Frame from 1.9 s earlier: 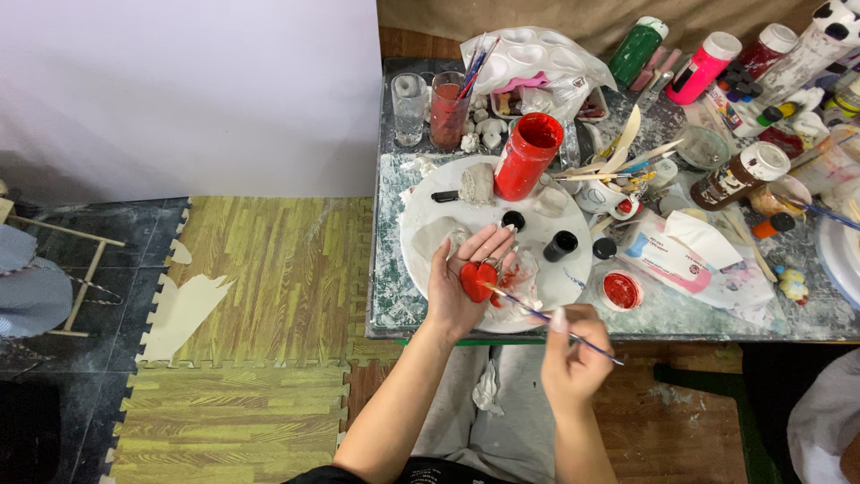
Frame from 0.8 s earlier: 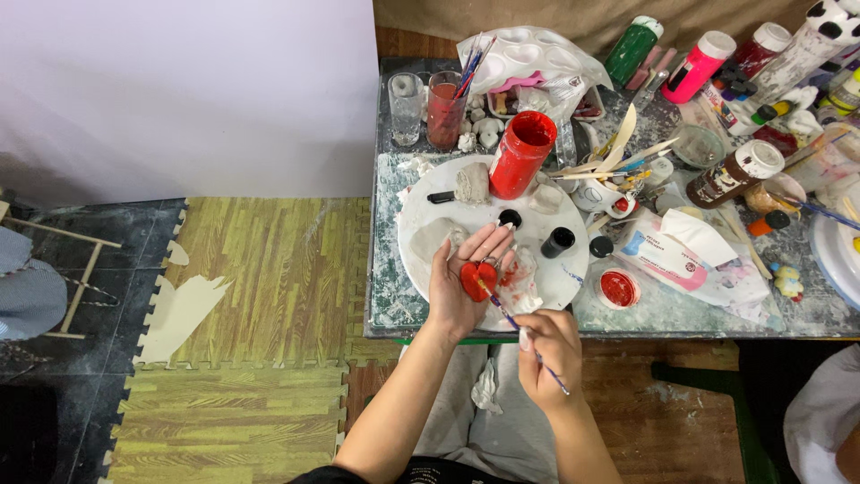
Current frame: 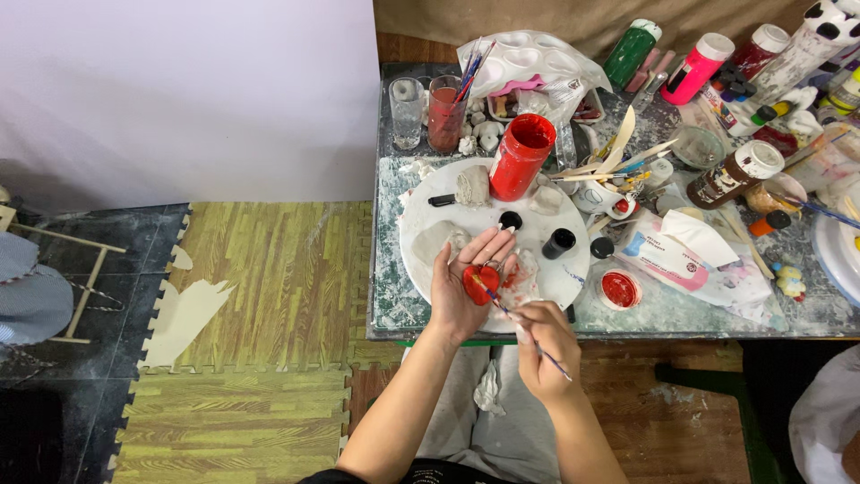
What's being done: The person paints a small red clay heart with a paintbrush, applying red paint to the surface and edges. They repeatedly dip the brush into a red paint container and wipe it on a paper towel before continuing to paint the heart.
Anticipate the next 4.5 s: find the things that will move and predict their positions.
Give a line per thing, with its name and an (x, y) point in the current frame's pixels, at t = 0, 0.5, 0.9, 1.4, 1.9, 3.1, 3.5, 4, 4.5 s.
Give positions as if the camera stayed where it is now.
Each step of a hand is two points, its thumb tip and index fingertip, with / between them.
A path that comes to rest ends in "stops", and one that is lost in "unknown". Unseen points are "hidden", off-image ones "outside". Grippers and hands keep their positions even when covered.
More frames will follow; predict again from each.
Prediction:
thin blue-handled paintbrush: (523, 328) (544, 346) (535, 328) (548, 347) (551, 333) (591, 323) (592, 326) (531, 334) (548, 352)
right hand: (524, 328)/(528, 331) (545, 335)/(545, 344) (537, 328)/(535, 331) (550, 334)/(547, 343) (554, 323)/(549, 333) (616, 323)/(595, 323) (619, 325)/(596, 325) (533, 330)/(532, 331) (550, 341)/(539, 345)

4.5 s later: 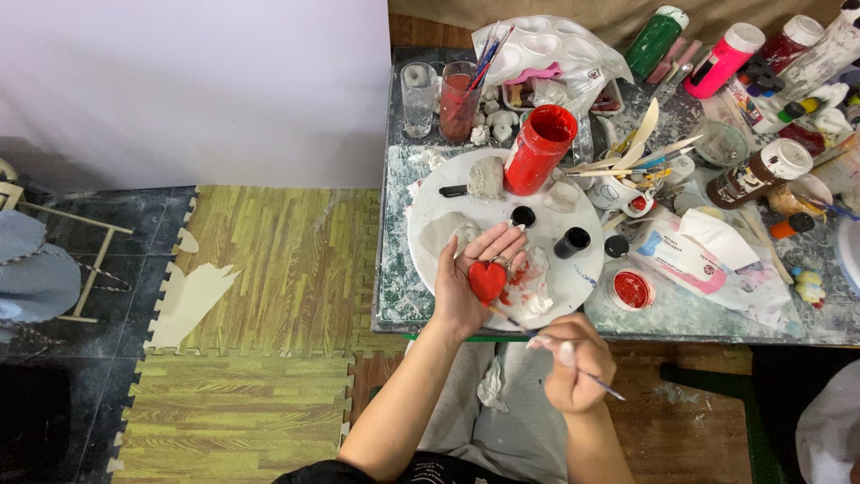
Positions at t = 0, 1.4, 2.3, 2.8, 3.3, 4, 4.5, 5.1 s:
thin blue-handled paintbrush: (555, 351) (562, 348) (560, 319) (568, 334) (599, 348) (580, 292) (567, 280) (556, 280)
left hand: (455, 234)/(506, 225) (454, 233)/(503, 225) (455, 232)/(505, 223) (454, 231)/(504, 222) (456, 232)/(502, 221) (440, 232)/(494, 209) (435, 232)/(493, 207) (427, 235)/(484, 205)
right hand: (558, 339)/(546, 342) (570, 344)/(556, 337) (572, 320)/(562, 317) (577, 319)/(563, 317) (627, 356)/(600, 342) (545, 308)/(566, 322) (523, 284)/(555, 309) (495, 307)/(539, 304)

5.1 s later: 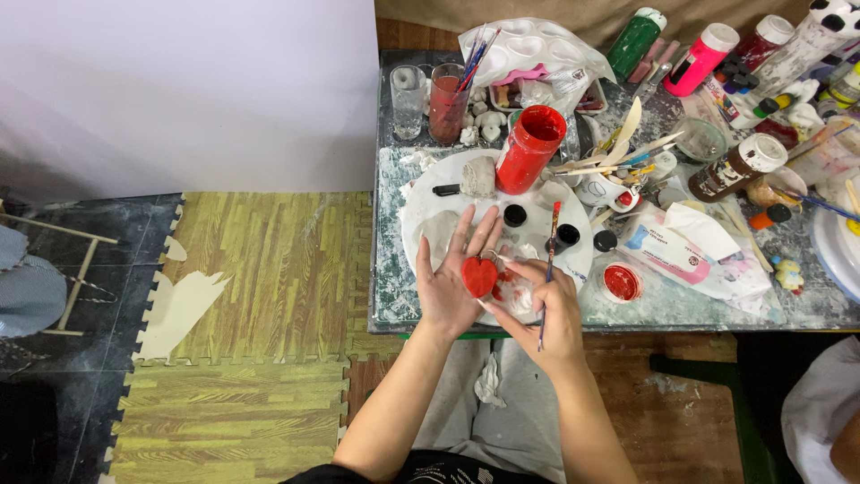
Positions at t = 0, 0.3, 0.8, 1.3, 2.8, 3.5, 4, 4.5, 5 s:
red clay heart keychain: (478, 276) (477, 277) (476, 278) (498, 277) (507, 274) (494, 274) (491, 268) (495, 277) (483, 266)
thin blue-handled paintbrush: (548, 276) (542, 279) (534, 274) (563, 278) (577, 274) (584, 274) (572, 281) (622, 246) (605, 228)
left hand: (420, 236)/(475, 205) (416, 236)/(469, 207) (403, 238)/(466, 207) (434, 234)/(488, 209) (498, 276)/(498, 236) (471, 270)/(505, 238) (466, 261)/(502, 238) (471, 269)/(506, 248) (457, 259)/(499, 242)
right hand: (489, 304)/(532, 299) (472, 303)/(522, 303) (469, 297)/(516, 297) (490, 293)/(538, 301) (496, 298)/(552, 300) (504, 300)/(559, 305) (512, 290)/(553, 313) (547, 254)/(596, 271) (578, 237)/(585, 243)

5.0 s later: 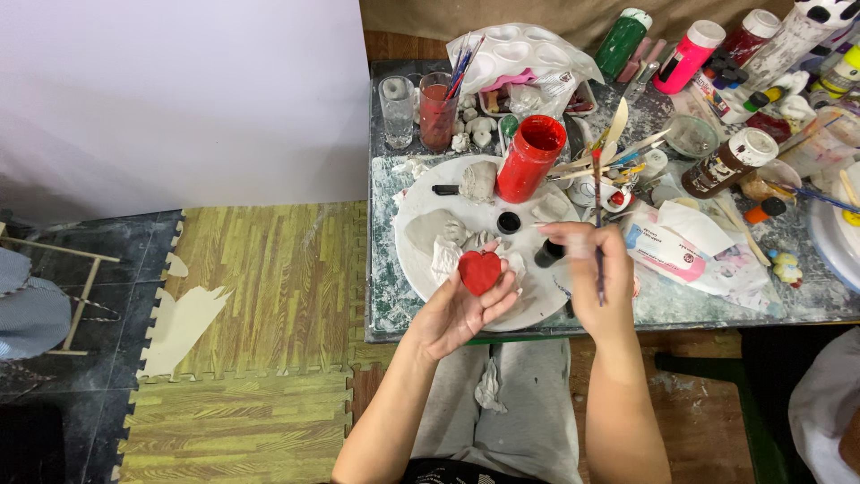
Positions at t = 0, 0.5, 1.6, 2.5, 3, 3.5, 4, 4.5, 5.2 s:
red clay heart keychain: (480, 272) (495, 264) (509, 274) hidden hidden (507, 269) (523, 269) (513, 262) (518, 279)
thin blue-handled paintbrush: (598, 229) (615, 259) (609, 274) (523, 243) (516, 252) (589, 284) (566, 289) (630, 259) (623, 230)
left hand: (453, 265)/(495, 246) (496, 285)/(466, 227) (517, 293)/(458, 234) (533, 295)/(450, 251) (522, 284)/(458, 262) (530, 295)/(447, 265) (497, 298)/(507, 265) (523, 286)/(475, 237) (507, 281)/(512, 240)
right hand: (572, 239)/(579, 244) (639, 277)/(593, 267) (564, 286)/(595, 303) (508, 290)/(517, 289) (503, 290)/(513, 287) (512, 310)/(561, 326) (515, 297)/(548, 315) (551, 288)/(599, 302) (575, 250)/(618, 262)

